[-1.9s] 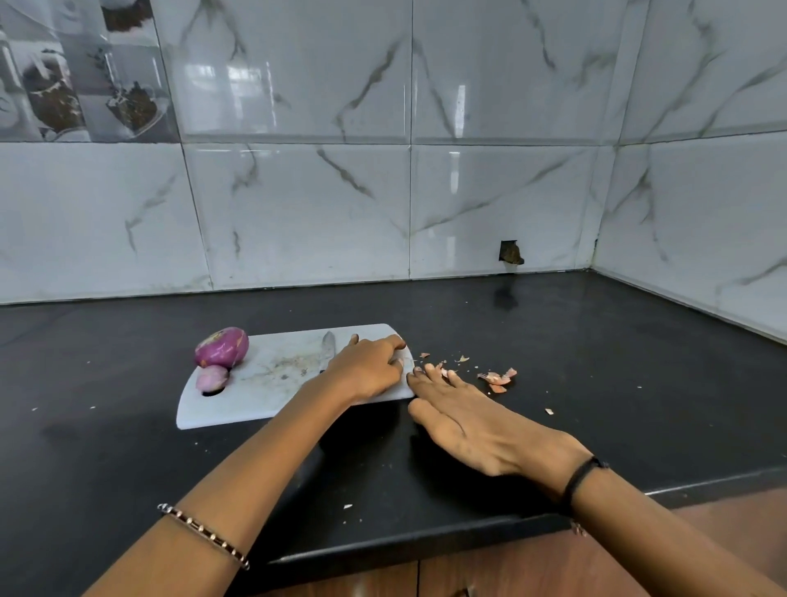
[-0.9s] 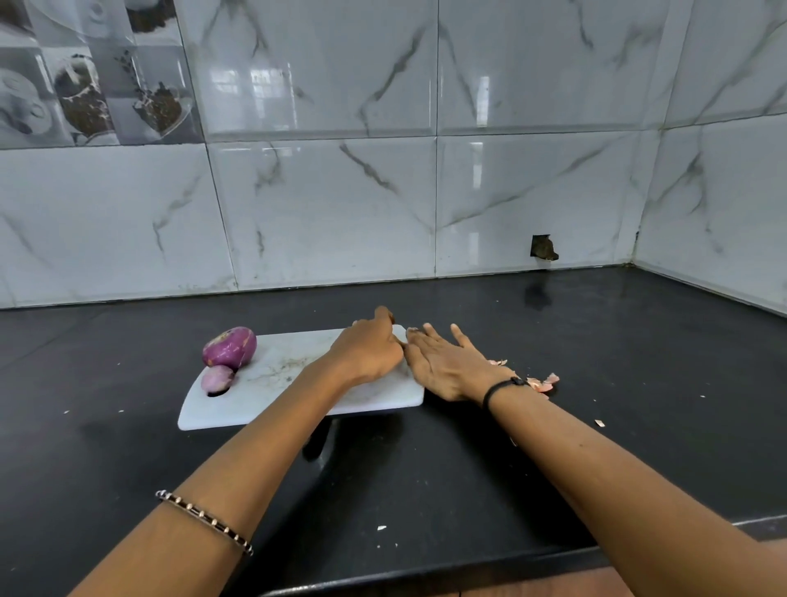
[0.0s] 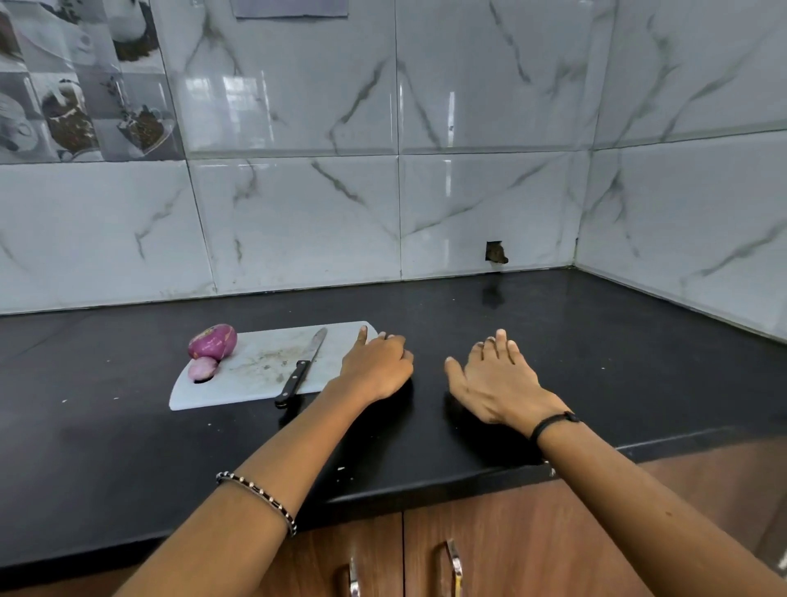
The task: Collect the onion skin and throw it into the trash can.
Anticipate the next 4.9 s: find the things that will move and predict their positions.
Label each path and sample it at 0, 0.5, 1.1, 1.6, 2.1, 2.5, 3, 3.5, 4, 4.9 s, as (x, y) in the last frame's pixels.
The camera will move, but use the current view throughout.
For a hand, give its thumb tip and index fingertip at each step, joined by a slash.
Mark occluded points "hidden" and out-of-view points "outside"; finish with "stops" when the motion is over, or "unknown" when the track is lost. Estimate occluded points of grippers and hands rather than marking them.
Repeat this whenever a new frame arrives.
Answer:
pile of pink onion skins: (471, 370) (472, 375) (488, 385) (481, 390) (451, 393) (455, 407) (483, 410) (745, 502) hidden hidden
left hand: (399, 346)/(396, 337) (448, 354)/(448, 343) (476, 361)/(486, 368) (454, 379)/(455, 367) (446, 353)/(435, 336) (440, 353)/(448, 374) (468, 361)/(484, 369) (711, 478)/(739, 468) outside outside
right hand: (454, 357)/(486, 343) (482, 349)/(475, 351) (494, 359)/(474, 379) (489, 393)/(500, 370) (450, 392)/(446, 362) (473, 394)/(464, 387) (509, 405)/(496, 398) (710, 538)/(697, 519) outside outside

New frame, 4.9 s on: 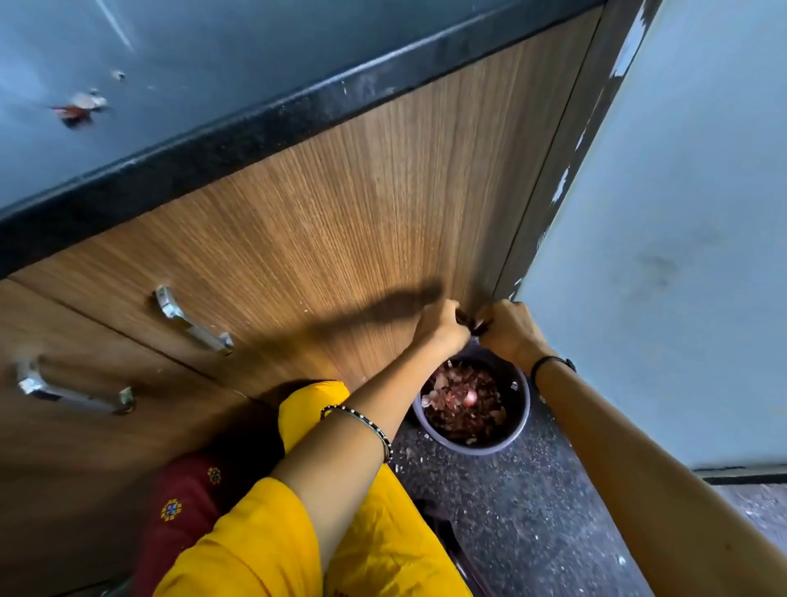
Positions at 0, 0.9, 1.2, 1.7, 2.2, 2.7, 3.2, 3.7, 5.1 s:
small clump of onion skin scraps: (79, 110) (79, 110) (79, 110) (79, 110) (79, 110) (79, 75) (80, 37) (40, 58) outside
left hand: (458, 331)/(460, 315) (48, 21)/(100, 20) outside outside outside (8, 52)/(49, 47) (80, 78)/(166, 32) (34, 79)/(103, 57) (15, 24)/outside
right hand: (483, 332)/(479, 329) (127, 41)/(99, 24) outside outside outside/(24, 45) (30, 13)/(163, 58) outside/(142, 4) (147, 90)/(203, 78) (150, 11)/(203, 70)

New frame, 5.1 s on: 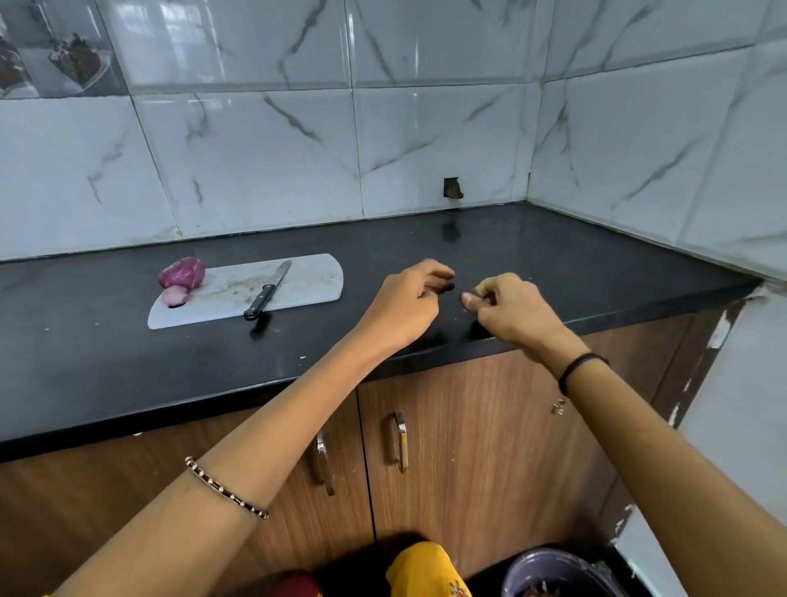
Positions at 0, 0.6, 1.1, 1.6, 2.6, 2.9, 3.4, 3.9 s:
left hand: (423, 296)/(450, 274) (581, 501)/(596, 504) (568, 576)/(564, 568) (583, 566)/(578, 558) (513, 320)/(518, 310) (392, 291)/(397, 287) (360, 292)/(366, 287) (349, 296)/(354, 293)
right hand: (463, 295)/(475, 318) (597, 498)/(612, 522) (616, 590)/(606, 593) (601, 571)/(598, 573) (521, 339)/(519, 337) (407, 344)/(398, 340) (429, 319)/(427, 293) (392, 288)/(424, 274)

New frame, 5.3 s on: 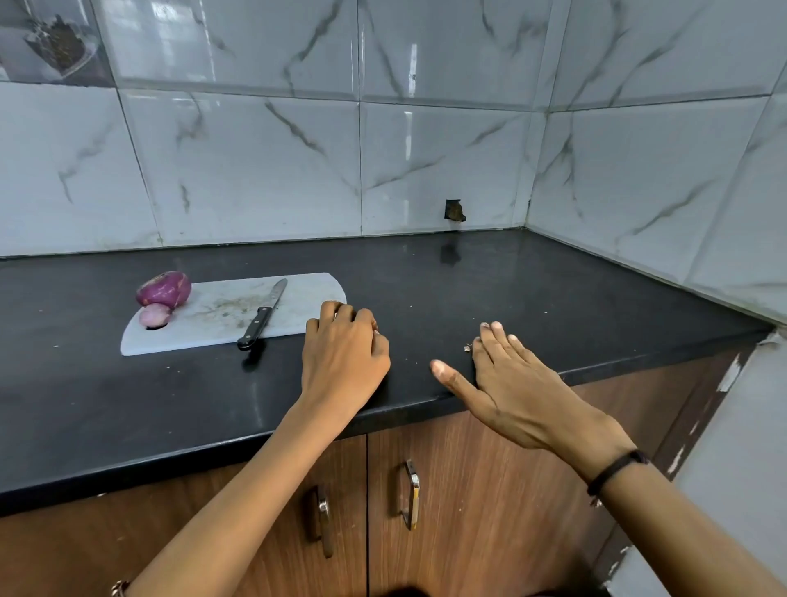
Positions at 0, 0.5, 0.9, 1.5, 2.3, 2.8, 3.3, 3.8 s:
left hand: (374, 326)/(369, 323) (374, 327)/(369, 325) (386, 324)/(386, 321) (575, 476)/(582, 471) outside (590, 567)/(580, 553) (543, 447)/(536, 412) (319, 322)/(320, 308)
right hand: (441, 369)/(472, 331) (460, 350)/(468, 340) (456, 333)/(476, 340) (586, 430)/(596, 462) outside (602, 570)/(590, 555) (547, 432)/(532, 421) (334, 335)/(334, 335)

